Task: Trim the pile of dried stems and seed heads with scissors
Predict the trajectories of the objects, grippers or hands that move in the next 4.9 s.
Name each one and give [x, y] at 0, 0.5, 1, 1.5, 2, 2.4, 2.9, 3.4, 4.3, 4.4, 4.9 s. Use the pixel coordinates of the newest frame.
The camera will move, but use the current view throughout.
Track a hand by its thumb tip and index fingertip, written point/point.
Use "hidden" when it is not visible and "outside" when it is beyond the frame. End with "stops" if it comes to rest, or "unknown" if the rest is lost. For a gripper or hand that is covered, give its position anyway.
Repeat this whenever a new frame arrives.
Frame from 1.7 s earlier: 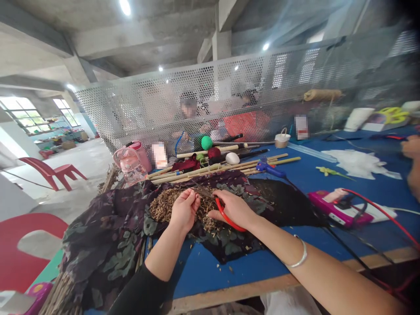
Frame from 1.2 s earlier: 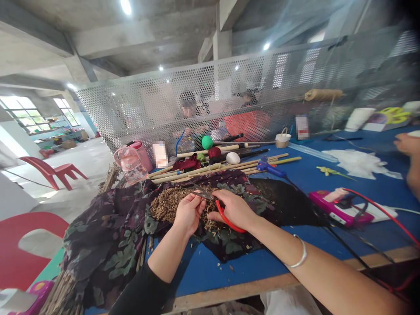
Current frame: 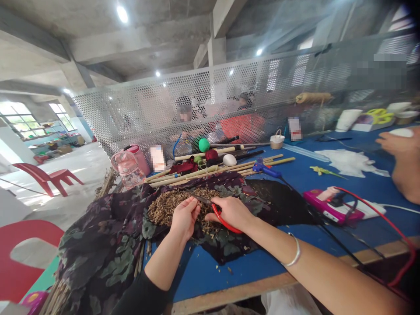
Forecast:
red-handled scissors: [214, 207] [215, 207] [215, 208] [214, 208] [214, 208] [216, 204] [214, 207] [213, 210] [224, 197] stops
left hand: [197, 199]/[195, 198] [198, 197]/[190, 196] [199, 198]/[190, 200] [198, 198]/[189, 201] [199, 199]/[188, 202] [196, 196]/[184, 199] [199, 200]/[189, 200] [197, 202]/[187, 203] [208, 214]/[205, 202] [208, 212]/[206, 204] [200, 203]/[198, 199]
right hand: [207, 216]/[214, 209] [207, 221]/[208, 200] [206, 221]/[210, 203] [206, 218]/[211, 207] [204, 220]/[208, 203] [206, 212]/[210, 198] [205, 219]/[207, 201] [205, 220]/[210, 207] [215, 201]/[218, 198] stops

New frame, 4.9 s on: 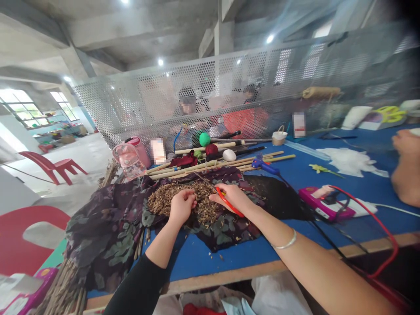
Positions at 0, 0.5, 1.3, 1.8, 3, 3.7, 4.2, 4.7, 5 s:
red-handled scissors: [219, 192] [212, 200] [211, 201] [214, 199] [210, 200] [211, 201] [211, 201] [218, 192] [224, 186]
left hand: [197, 196]/[196, 192] [194, 191]/[189, 186] [195, 190]/[193, 190] [195, 189]/[195, 191] [198, 191]/[200, 195] [197, 192]/[200, 195] [197, 194]/[199, 200] [191, 191]/[193, 198] [195, 197]/[196, 189]
right hand: [210, 197]/[214, 191] [203, 213]/[207, 192] [203, 207]/[208, 199] [206, 207]/[207, 197] [199, 213]/[203, 190] [201, 210]/[204, 195] [201, 213]/[203, 192] [208, 198]/[211, 192] [215, 189]/[218, 191]

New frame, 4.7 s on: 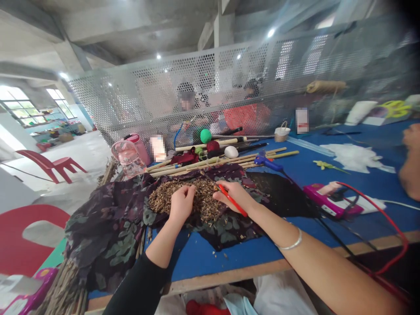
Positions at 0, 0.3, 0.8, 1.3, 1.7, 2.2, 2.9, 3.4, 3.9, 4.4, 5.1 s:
red-handled scissors: [222, 189] [228, 183] [229, 183] [228, 183] [228, 184] [227, 186] [226, 186] [224, 188] [218, 197] [223, 192] [220, 186]
left hand: [194, 188]/[196, 195] [198, 195]/[199, 186] [206, 185]/[209, 184] [189, 194]/[190, 185] [183, 195]/[184, 191] [196, 192]/[201, 187] [180, 188]/[185, 184] [180, 196]/[179, 186] [178, 183]/[181, 180] [184, 186]/[186, 186] [191, 181]/[191, 179]
right hand: [212, 196]/[214, 189] [218, 186]/[221, 188] [219, 185]/[222, 186] [218, 186]/[221, 187] [218, 188]/[220, 188] [216, 190]/[220, 190] [216, 190]/[221, 191] [214, 192]/[216, 190] [210, 205]/[220, 200] [214, 198]/[225, 194] [212, 189]/[214, 181]

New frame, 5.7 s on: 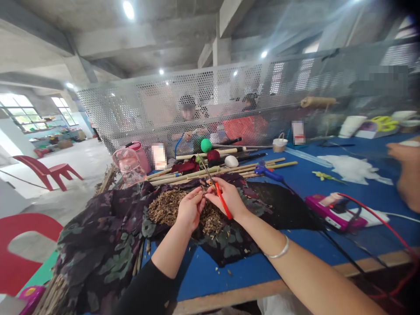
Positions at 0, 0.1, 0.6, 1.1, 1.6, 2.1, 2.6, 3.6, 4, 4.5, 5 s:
red-handled scissors: [218, 189] [219, 189] [215, 193] [215, 194] [219, 187] [218, 189] [218, 191] [209, 202] stops
small dried stem with seed head: [204, 191] [205, 192] [205, 195] [205, 194] [205, 195] [208, 200] [206, 201] [195, 196] [194, 196] [192, 193] [191, 192]
left hand: [202, 193]/[201, 188] [203, 194]/[201, 188] [205, 195]/[200, 188] [208, 201]/[203, 189] [203, 197]/[206, 196] [208, 201]/[211, 207] [208, 199]/[210, 205] [195, 194]/[199, 199] [195, 195]/[199, 198] [193, 194]/[197, 199] [191, 193]/[195, 201]
right hand: [208, 195]/[207, 182] [209, 194]/[207, 183] [208, 198]/[206, 185] [208, 200]/[205, 187] [210, 196]/[209, 185] [209, 200]/[206, 188] [209, 198]/[207, 186] [198, 216]/[200, 192] [197, 220]/[200, 193] [196, 220]/[198, 197] [197, 218]/[200, 197]

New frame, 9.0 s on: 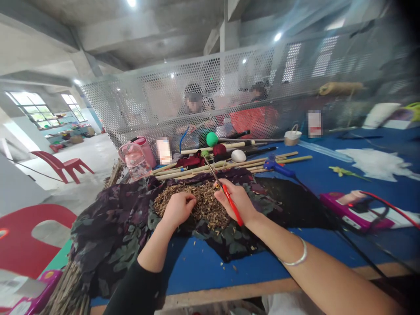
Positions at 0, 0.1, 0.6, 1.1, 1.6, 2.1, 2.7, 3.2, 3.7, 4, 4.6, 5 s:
red-handled scissors: [224, 189] [222, 192] [213, 201] [212, 202] [215, 200] [212, 201] [213, 203] [212, 203] [213, 203] [218, 196] [222, 192] [224, 190]
left hand: [197, 201]/[199, 205] [198, 195]/[199, 201] [198, 188]/[196, 190] [197, 189]/[198, 191] [193, 187]/[193, 190] [197, 189]/[197, 191] [195, 191]/[198, 194] [196, 192]/[196, 198] [198, 195]/[198, 202] [179, 193]/[176, 188] [180, 195]/[181, 188] [216, 202]/[217, 185]
right hand: [214, 193]/[214, 185] [212, 194]/[213, 186] [203, 216]/[207, 192] [202, 214]/[204, 194] [204, 205]/[207, 195] [202, 212]/[206, 192] [202, 212]/[206, 194] [204, 209]/[211, 202] [205, 210]/[215, 206] [209, 202]/[214, 190] [212, 195]/[215, 187] [215, 191]/[217, 183]

